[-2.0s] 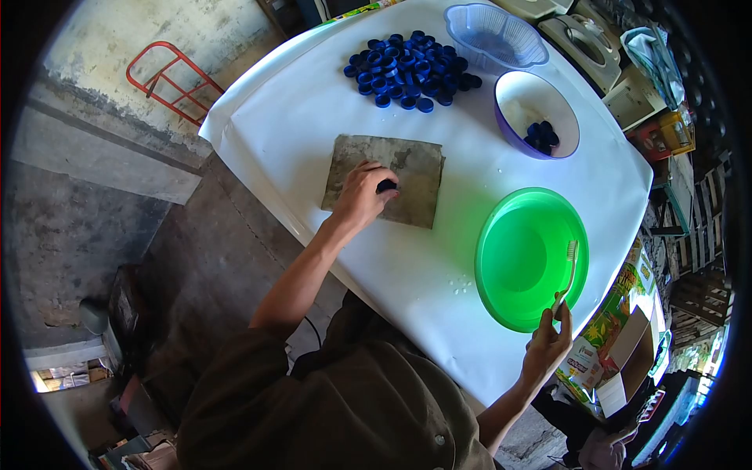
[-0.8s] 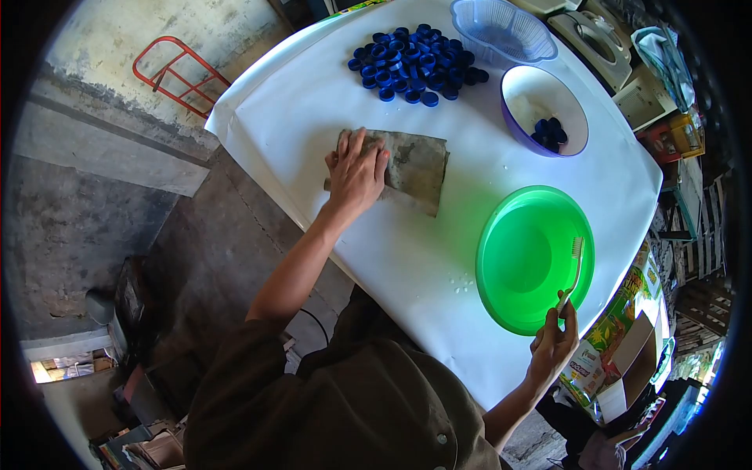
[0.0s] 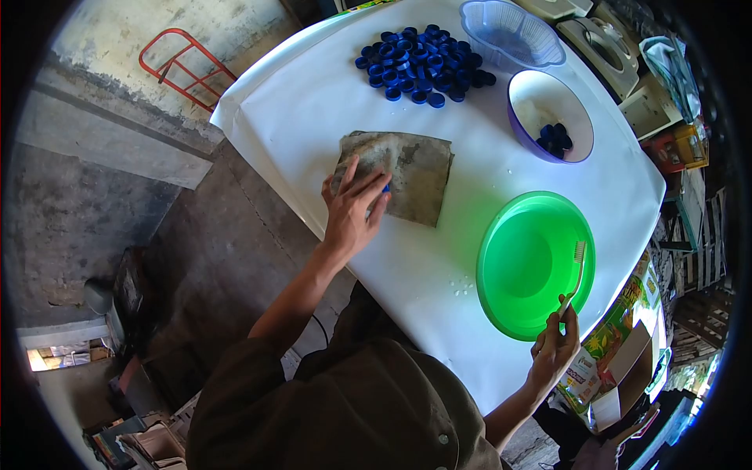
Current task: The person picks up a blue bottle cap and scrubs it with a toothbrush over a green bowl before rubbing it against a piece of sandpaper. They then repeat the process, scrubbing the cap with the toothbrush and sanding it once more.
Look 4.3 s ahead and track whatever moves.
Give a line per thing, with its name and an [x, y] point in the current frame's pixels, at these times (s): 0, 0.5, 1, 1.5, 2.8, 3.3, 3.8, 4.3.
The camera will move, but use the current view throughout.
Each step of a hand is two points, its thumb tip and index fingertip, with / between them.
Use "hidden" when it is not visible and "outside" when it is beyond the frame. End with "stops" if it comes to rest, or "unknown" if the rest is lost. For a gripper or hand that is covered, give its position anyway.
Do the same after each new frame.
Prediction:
blue bottle cap: [385, 188] [386, 167] [410, 174] [406, 173] [401, 172] [419, 176] [570, 138] hidden
left hand: [386, 197]/[389, 177] [391, 173]/[387, 154] [418, 185]/[412, 164] [407, 177]/[409, 158] [399, 185]/[400, 158] [415, 182]/[428, 159] [568, 138]/[567, 129] [463, 62]/[462, 51]

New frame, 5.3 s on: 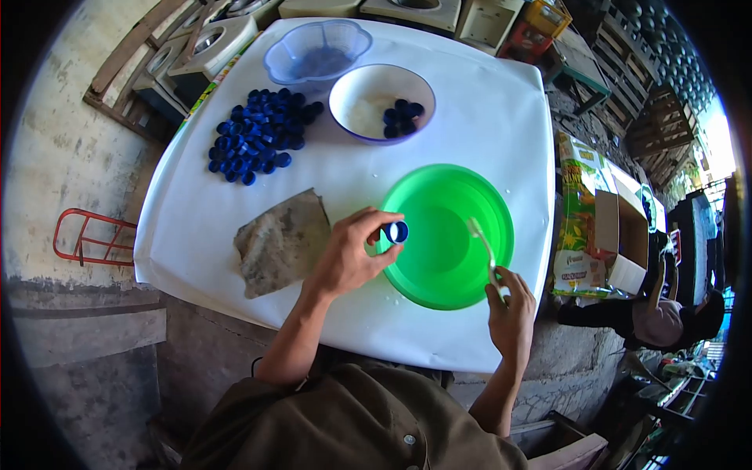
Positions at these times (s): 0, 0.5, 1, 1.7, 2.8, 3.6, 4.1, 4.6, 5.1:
white and green toothbrush: [490, 255] [480, 240] [477, 251] [457, 229] [445, 225] [489, 233] [471, 236] stops
blue bottle cap: [396, 231] [429, 243] [433, 244] [426, 227] [422, 221] [438, 218] stops
left hand: [397, 247]/[401, 219] [420, 256]/[428, 237] [423, 253]/[427, 240] [430, 237]/[418, 213] [429, 233]/[430, 208] [447, 223]/[445, 204] [433, 197]/[441, 217] [430, 195]/[444, 216] [426, 199]/[437, 214]
right hand: [492, 286]/[498, 268] [490, 263]/[491, 256] [487, 265]/[488, 265] [468, 249]/[464, 237] [454, 245]/[462, 238] [503, 260]/[503, 252] [486, 266]/[486, 245] [480, 270]/[479, 249] [486, 264]/[483, 246]

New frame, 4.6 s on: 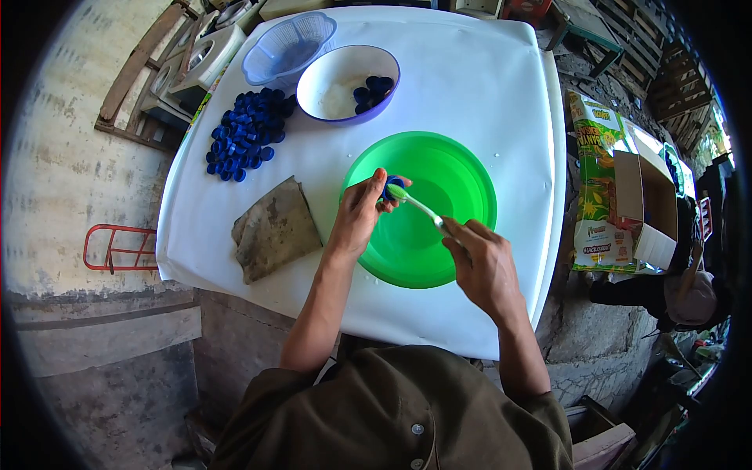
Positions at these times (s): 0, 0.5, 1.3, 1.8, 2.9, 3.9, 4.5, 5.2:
left hand: [378, 165]/[405, 187] [378, 170]/[399, 185] [382, 179]/[397, 172] [379, 184]/[389, 166] [387, 198]/[388, 169] stops
right hand: [448, 243]/[445, 219] [456, 236]/[452, 216] [454, 236]/[453, 215] [442, 249]/[441, 229] [442, 253]/[442, 235] [452, 242]/[455, 226] [445, 251]/[446, 232] [450, 247]/[452, 227]

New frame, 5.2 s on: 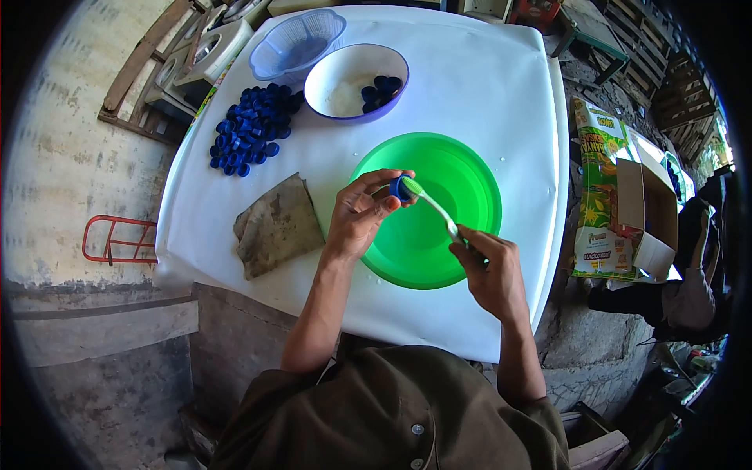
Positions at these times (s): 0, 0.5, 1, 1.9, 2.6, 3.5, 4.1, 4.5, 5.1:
white and green toothbrush: [437, 208] [433, 214] [440, 208] [438, 211] [436, 216] [455, 221] [443, 202] [432, 212] [427, 207]
blue bottle cap: [402, 188] [400, 186] [402, 189] [398, 190] [399, 194] [413, 207] [405, 186] [390, 180] [400, 173]
left hand: [393, 200]/[398, 171] [390, 194]/[397, 170] [395, 203]/[396, 175] [397, 204]/[394, 172] [380, 182]/[404, 184] [418, 210]/[415, 193] [398, 187]/[406, 171] [381, 180]/[390, 164] [383, 170]/[401, 157]
right hand: [455, 249]/[457, 230] [451, 252]/[453, 233] [458, 248]/[460, 230] [450, 256]/[450, 244] [454, 252]/[455, 232] [475, 244]/[470, 230] [460, 243]/[462, 223] [446, 256]/[449, 236] [432, 249]/[436, 224]

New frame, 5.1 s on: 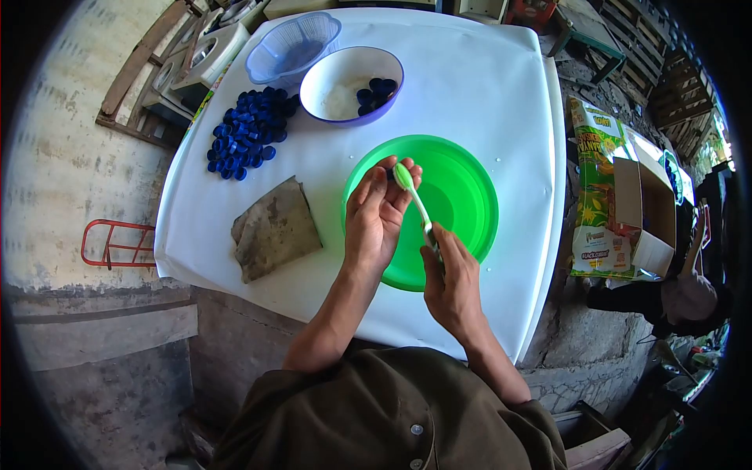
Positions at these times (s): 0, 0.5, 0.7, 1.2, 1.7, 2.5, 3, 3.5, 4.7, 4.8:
white and green toothbrush: [422, 209] [426, 210] [422, 220] [418, 219] [454, 189] [468, 199] [441, 231] [438, 233] [462, 217] [457, 224]
blue bottle cap: [395, 175] [402, 180] [391, 177] [405, 185] [417, 202] [406, 207] stops
left hand: [378, 172]/[396, 160] [394, 183]/[399, 159] [385, 183]/[389, 152] [380, 184]/[388, 161] [408, 214]/[406, 176] [410, 224]/[404, 186] [415, 228]/[399, 189] [411, 227]/[392, 193] [393, 211]/[395, 183] [393, 211]/[395, 182]
right hand: [428, 250]/[431, 225] [429, 254]/[432, 229] [427, 263]/[431, 239] [423, 260]/[423, 233] [430, 228]/[425, 227] [457, 223]/[434, 223] [441, 248]/[440, 250] [439, 252]/[439, 249] [464, 235]/[454, 253] [457, 242]/[450, 256]

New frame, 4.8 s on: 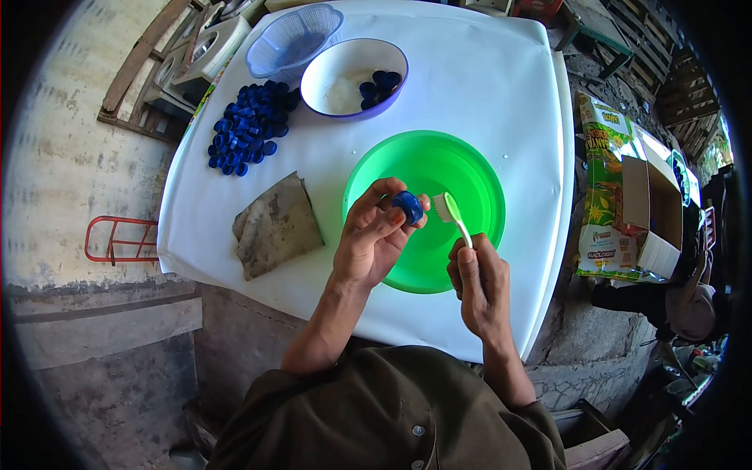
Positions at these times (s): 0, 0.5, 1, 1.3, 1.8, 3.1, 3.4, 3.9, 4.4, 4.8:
white and green toothbrush: [462, 227] [443, 230] [450, 226] [460, 214] [473, 219] [445, 228] [449, 222] [449, 227] [447, 227] [439, 240]
left hand: [396, 213]/[398, 182] [404, 221]/[401, 179] [405, 222]/[401, 186] [405, 222]/[405, 187] [403, 210]/[394, 176] [401, 219]/[399, 186] [399, 220]/[399, 187] [398, 222]/[394, 176] stops
right hand: [462, 246]/[454, 259] [440, 252]/[439, 248] [444, 247]/[445, 249] [457, 234]/[454, 242] [474, 238]/[462, 257] [442, 249]/[437, 263] [444, 244]/[442, 259] [444, 246]/[441, 253] [445, 246]/[441, 262] [437, 258]/[435, 272]

